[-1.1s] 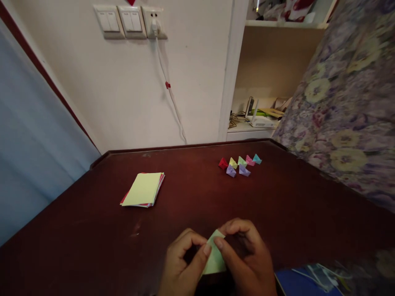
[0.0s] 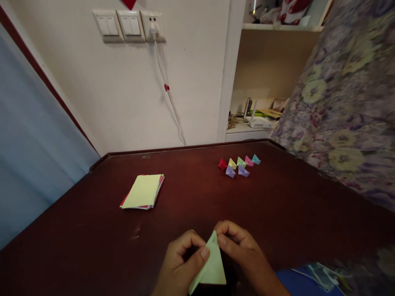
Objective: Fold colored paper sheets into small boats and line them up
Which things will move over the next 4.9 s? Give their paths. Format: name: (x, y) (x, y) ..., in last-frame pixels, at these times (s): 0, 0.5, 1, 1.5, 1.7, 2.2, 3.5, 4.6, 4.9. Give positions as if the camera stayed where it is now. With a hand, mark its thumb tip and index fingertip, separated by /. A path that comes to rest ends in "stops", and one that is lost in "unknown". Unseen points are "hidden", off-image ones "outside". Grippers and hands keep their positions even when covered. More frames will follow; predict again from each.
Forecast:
light green folded paper: (212, 264) (212, 265) (216, 248) (192, 247) (201, 256) (204, 248) (201, 253) (198, 262) (205, 266)
left hand: (210, 245)/(206, 264) (212, 248)/(206, 266) (206, 242)/(202, 251) (198, 242)/(194, 256) (204, 255)/(203, 269) (201, 248)/(206, 253) (202, 253)/(207, 239) (204, 261)/(201, 276) (207, 265)/(208, 276)
right hand: (217, 237)/(220, 246) (225, 236)/(221, 254) (231, 230)/(232, 249) (210, 257)/(207, 255) (209, 254)/(211, 261) (214, 242)/(215, 248) (219, 246)/(217, 254) (211, 255)/(213, 270) (212, 257)/(216, 275)

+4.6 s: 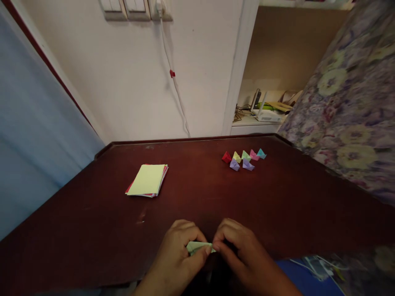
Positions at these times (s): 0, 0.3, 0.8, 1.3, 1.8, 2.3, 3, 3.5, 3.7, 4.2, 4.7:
light green folded paper: (201, 247) (208, 251) (204, 242) (193, 250) (195, 246) (196, 170) (199, 175) (195, 175) (195, 176) (195, 177) (204, 184)
left hand: (207, 246)/(205, 259) (210, 249)/(211, 260) (208, 238)/(209, 251) (205, 243)/(197, 256) (204, 230)/(199, 239) (196, 164)/(196, 168) (195, 171)/(193, 171) (198, 173)/(196, 173) (197, 172)/(195, 172) (196, 174)/(193, 173) (205, 182)/(206, 180)
right hand: (214, 241)/(216, 255) (215, 243)/(219, 259) (218, 236)/(217, 251) (217, 233)/(208, 237) (211, 233)/(206, 219) (201, 176)/(202, 174) (203, 181)/(202, 177) (204, 178)/(205, 186) (207, 175)/(205, 184) (204, 178)/(206, 181) (209, 180)/(211, 183)

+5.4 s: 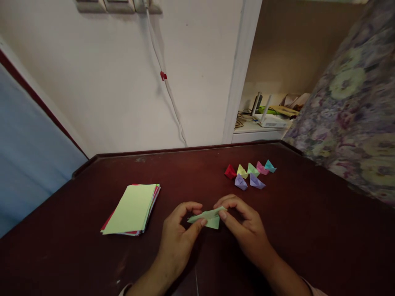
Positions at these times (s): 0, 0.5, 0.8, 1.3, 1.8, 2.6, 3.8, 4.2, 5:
light green folded paper: (209, 218) (216, 212) (212, 218) (208, 227) (207, 227) (205, 226) (206, 231) (206, 229) (208, 227)
left hand: (203, 219)/(202, 208) (189, 204)/(192, 194) (193, 208)/(196, 200) (199, 211)/(196, 198) (199, 210)/(200, 197) (206, 219)/(194, 194) (207, 215)/(209, 219) (207, 216)/(204, 221) (212, 220)/(209, 221)
right hand: (220, 211)/(220, 215) (220, 218)/(220, 218) (220, 222)/(214, 226) (218, 210)/(213, 200) (209, 217)/(208, 209) (207, 216)/(209, 208) (208, 220)/(209, 207) (207, 217)/(209, 208) (206, 216)/(209, 206)

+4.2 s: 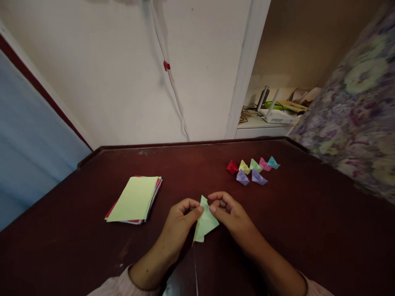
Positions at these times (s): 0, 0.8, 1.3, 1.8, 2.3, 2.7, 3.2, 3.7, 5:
light green folded paper: (206, 220) (208, 219) (207, 218) (206, 221) (206, 220) (211, 227) (207, 235) (205, 239) (209, 231)
left hand: (207, 208)/(204, 213) (211, 212)/(209, 213) (210, 209)/(203, 200) (208, 213)/(204, 204) (208, 214)/(213, 211) (214, 217)/(215, 215) (213, 212)/(208, 222) (216, 218)/(210, 223) (208, 214)/(213, 217)
right hand: (207, 210)/(209, 201) (207, 208)/(209, 199) (205, 215)/(206, 198) (212, 209)/(209, 211) (210, 210)/(211, 217) (211, 208)/(218, 203) (210, 206)/(211, 213) (210, 208)/(213, 216) (214, 203)/(219, 215)

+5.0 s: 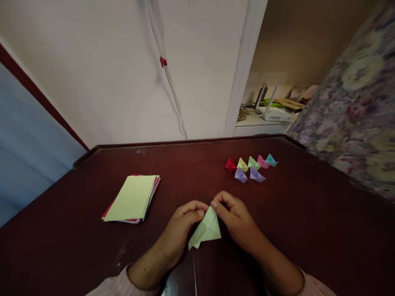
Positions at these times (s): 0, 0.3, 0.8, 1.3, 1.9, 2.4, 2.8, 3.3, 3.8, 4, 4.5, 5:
light green folded paper: (207, 229) (209, 227) (208, 216) (200, 209) (205, 203) (205, 217) (205, 219) (204, 211) (206, 218) (210, 224) (208, 230) (207, 232)
left hand: (206, 212)/(211, 215) (211, 223)/(215, 211) (209, 213)/(201, 208) (196, 208)/(203, 197) (204, 208)/(203, 202) (207, 210)/(204, 212) (205, 211)/(205, 214) (201, 211)/(204, 213) (205, 211)/(210, 215) (210, 214)/(211, 220) (211, 211)/(210, 224) (211, 213)/(209, 224)
right hand: (212, 201)/(218, 213) (214, 198)/(218, 209) (207, 204)/(213, 213) (220, 207)/(212, 202) (211, 208)/(209, 197) (211, 205)/(211, 202) (212, 205)/(208, 206) (212, 210)/(209, 214) (209, 208)/(211, 214) (209, 206)/(210, 204) (213, 198)/(212, 211) (209, 205)/(211, 213)

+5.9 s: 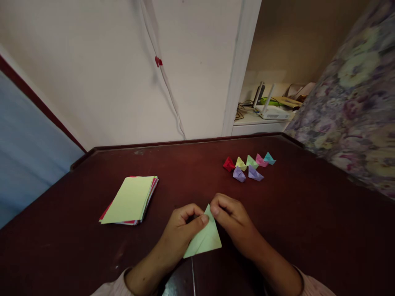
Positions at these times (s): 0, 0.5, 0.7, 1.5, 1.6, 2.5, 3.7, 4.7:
light green folded paper: (206, 234) (208, 224) (209, 224) (209, 213) (208, 209) (203, 198) (200, 209) (198, 216)
left hand: (210, 216)/(205, 228) (210, 215)/(209, 215) (210, 214)/(205, 205) (207, 210)/(204, 217) (206, 208)/(203, 215) (193, 204)/(197, 205) (199, 209)/(202, 207) (199, 204)/(206, 198)
right hand: (211, 205)/(216, 220) (210, 201)/(213, 214) (210, 200)/(213, 211) (207, 202)/(210, 210) (209, 198)/(211, 207) (216, 203)/(206, 201) (212, 207)/(205, 211) (210, 212)/(205, 215)

